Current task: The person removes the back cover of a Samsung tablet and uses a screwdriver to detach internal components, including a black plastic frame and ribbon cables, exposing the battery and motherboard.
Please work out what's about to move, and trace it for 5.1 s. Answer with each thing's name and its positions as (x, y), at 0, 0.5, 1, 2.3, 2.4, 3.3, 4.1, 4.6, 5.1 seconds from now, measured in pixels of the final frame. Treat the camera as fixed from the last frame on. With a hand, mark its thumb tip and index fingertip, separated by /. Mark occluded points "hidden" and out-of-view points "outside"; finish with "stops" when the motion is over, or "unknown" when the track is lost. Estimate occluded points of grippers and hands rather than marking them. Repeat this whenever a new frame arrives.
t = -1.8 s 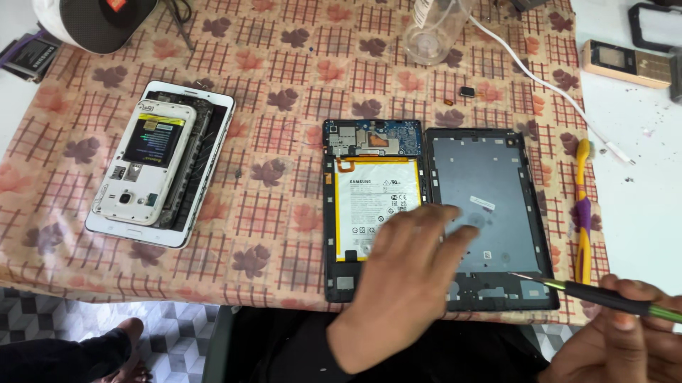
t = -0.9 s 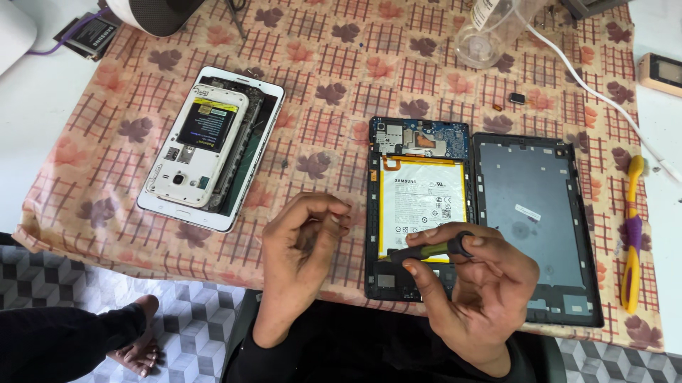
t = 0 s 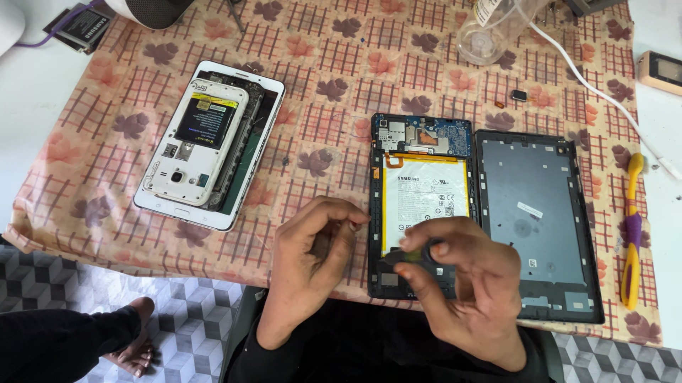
green and black screwdriver: (416, 254) (422, 249) (424, 242) (473, 272) (455, 261) (436, 249) (421, 248) (422, 246) (429, 248)
left hand: (345, 228)/(357, 219) (356, 228)/(366, 219) (361, 232)/(379, 220) (368, 256)/(377, 245) (366, 257)/(375, 241) (370, 256)/(374, 243) (371, 259)/(375, 248) (374, 260)/(378, 248) (379, 264)/(380, 252)
right hand: (400, 275)/(438, 241) (409, 271)/(456, 240) (413, 264)/(463, 229) (457, 283)/(533, 264) (439, 278)/(507, 255) (418, 265)/(475, 237) (405, 271)/(452, 239) (411, 265)/(456, 235) (414, 269)/(462, 236)

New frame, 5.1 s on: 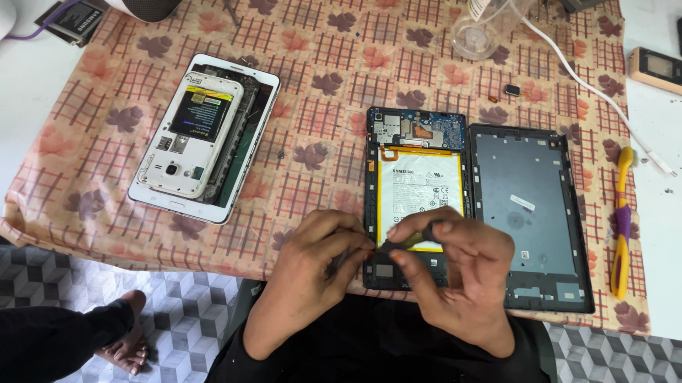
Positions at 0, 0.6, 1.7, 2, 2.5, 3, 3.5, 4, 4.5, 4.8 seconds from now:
green and black screwdriver: (411, 238) (536, 284) (435, 250) (436, 252) (423, 242) (414, 236) (425, 229) (436, 245) (609, 344) (638, 370)
left hand: (365, 257)/(366, 244) (375, 255)/(373, 239) (362, 253)/(369, 242) (361, 254)/(368, 243) (362, 253)/(369, 240) (360, 251)/(369, 240) (370, 258)/(373, 244) (373, 260)/(374, 247) (411, 257)/(410, 243) (514, 275)/(523, 251)
right hand: (398, 260)/(442, 225) (495, 290)/(601, 287) (420, 261)/(480, 236) (421, 262)/(481, 240) (405, 258)/(448, 230) (398, 249)/(452, 214) (410, 250)/(463, 211) (418, 254)/(474, 223) (608, 334)/(605, 314) (621, 362)/(630, 359)

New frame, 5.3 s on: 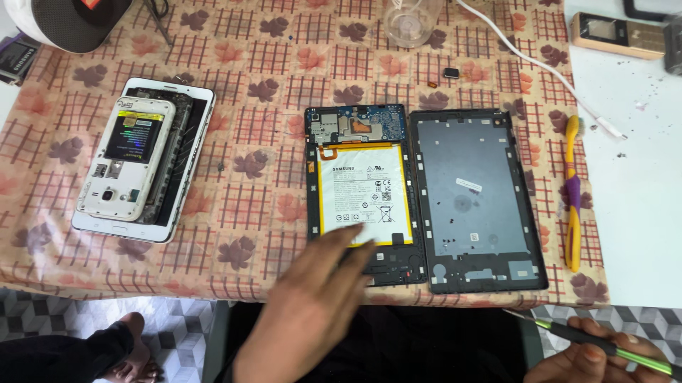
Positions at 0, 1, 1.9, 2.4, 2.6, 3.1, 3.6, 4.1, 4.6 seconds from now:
green and black screwdriver: (597, 343) (372, 326) (396, 324) (410, 326) (411, 324) (430, 325) (467, 289) (508, 269) (513, 268)
opened Samsung tablet with yellow-edged battery: (361, 191) (361, 191) (361, 191) (361, 191) (361, 191) (361, 191) (366, 193) (354, 210) (329, 217)
black plastic frame piece: (390, 265) (390, 265) (369, 251) (296, 218) (283, 198) (211, 181) (218, 160) stops
dark grey tablet back cover: (473, 198) (473, 198) (473, 198) (473, 198) (473, 198) (473, 198) (469, 191) (486, 178) (488, 176)
left hand: (362, 281)/(371, 243) (327, 285)/(332, 242) (307, 261)/(316, 243) (265, 235)/(252, 227) (270, 236)/(250, 233) (261, 226)/(245, 217) (425, 313)/(413, 245) (367, 343)/(366, 293) (245, 274)/(241, 265)
right hand: (587, 334)/(609, 335) (366, 350)/(373, 358) (391, 345)/(402, 339) (407, 344)/(414, 340) (404, 341)/(413, 339) (426, 341)/(430, 336) (443, 289)/(441, 290) (489, 266)/(493, 257) (495, 262)/(499, 253)

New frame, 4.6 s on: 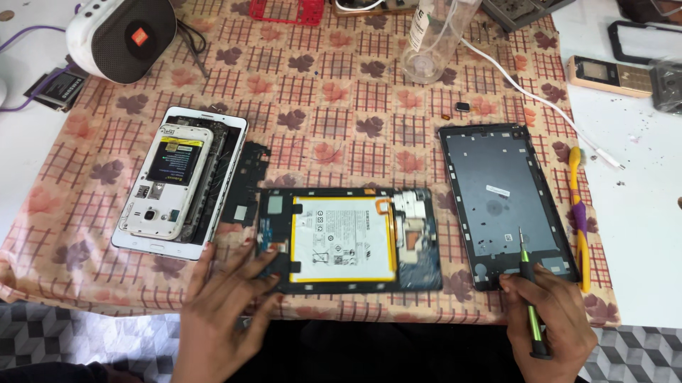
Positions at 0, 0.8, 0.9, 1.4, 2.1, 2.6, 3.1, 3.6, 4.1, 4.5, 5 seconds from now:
green and black screwdriver: (530, 290) (460, 269) (447, 263) (436, 259) (432, 247) (562, 233) (536, 227) (479, 229) (487, 247) (447, 260) (447, 260)
left hand: (272, 294)/(268, 285) (392, 307)/(383, 287) (393, 304)/(383, 286) (396, 297)/(386, 281) (399, 295)/(389, 279) (396, 291)/(397, 263) (396, 292)/(395, 272) (399, 301)/(399, 271) (400, 299)/(393, 272) (400, 299)/(386, 292) (400, 298)/(385, 290)
right hand: (511, 285)/(515, 276) (451, 281)/(489, 247) (437, 277)/(476, 242) (427, 275)/(458, 238) (412, 266)/(447, 219) (529, 236)/(621, 234) (511, 228)/(597, 230) (460, 237)/(525, 219) (460, 255)/(528, 235) (432, 273)/(480, 241) (428, 276)/(476, 240)

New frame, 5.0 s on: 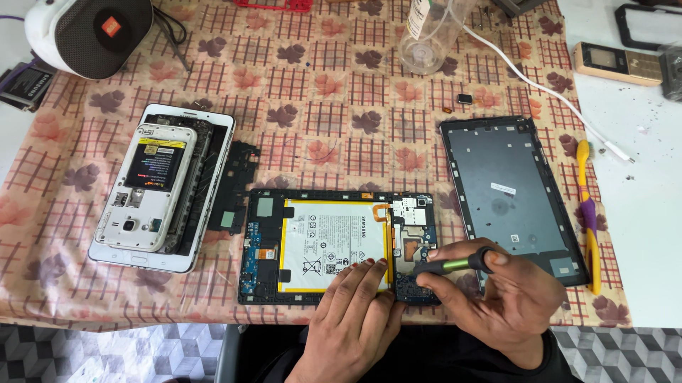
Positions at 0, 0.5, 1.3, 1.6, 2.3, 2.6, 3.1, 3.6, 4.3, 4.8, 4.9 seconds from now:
green and black screwdriver: (450, 265) (441, 250) (429, 250) (429, 262) (437, 260) (424, 262) (442, 260) (444, 256) (450, 256) (453, 259) (458, 251)
left hand: (399, 303)/(383, 295) (399, 303)/(383, 295) (390, 303)/(382, 296) (390, 302)/(381, 299) (395, 303)/(383, 302) (396, 301)/(382, 301) (397, 303)/(384, 301) (398, 303)/(383, 303) (394, 302)/(394, 285) (396, 292)/(400, 271) (396, 292)/(400, 271)
right hand: (429, 281)/(483, 244) (419, 267)/(479, 232) (413, 268)/(459, 226) (411, 274)/(459, 245) (418, 274)/(478, 246) (414, 276)/(452, 244) (432, 286)/(472, 245) (435, 284)/(480, 241) (441, 291)/(491, 241) (442, 285)/(494, 239) (447, 281)/(495, 235)

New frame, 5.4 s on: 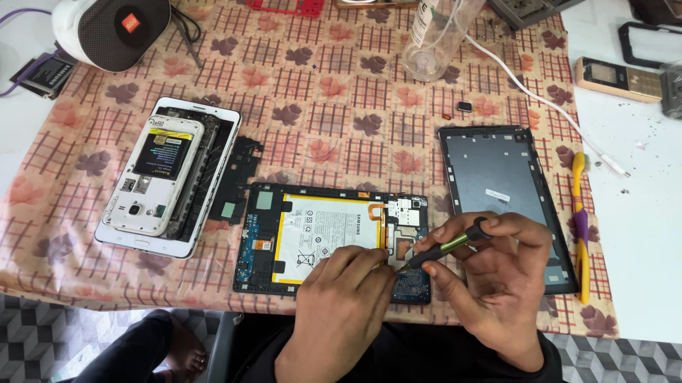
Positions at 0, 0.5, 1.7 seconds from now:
green and black screwdriver: (445, 246) (589, 233) (471, 234)
left hand: (389, 284)/(387, 273) (412, 268)/(406, 258) (390, 250)/(392, 233)
right hand: (432, 272)/(483, 226) (557, 238)/(679, 239) (451, 248)/(513, 209)

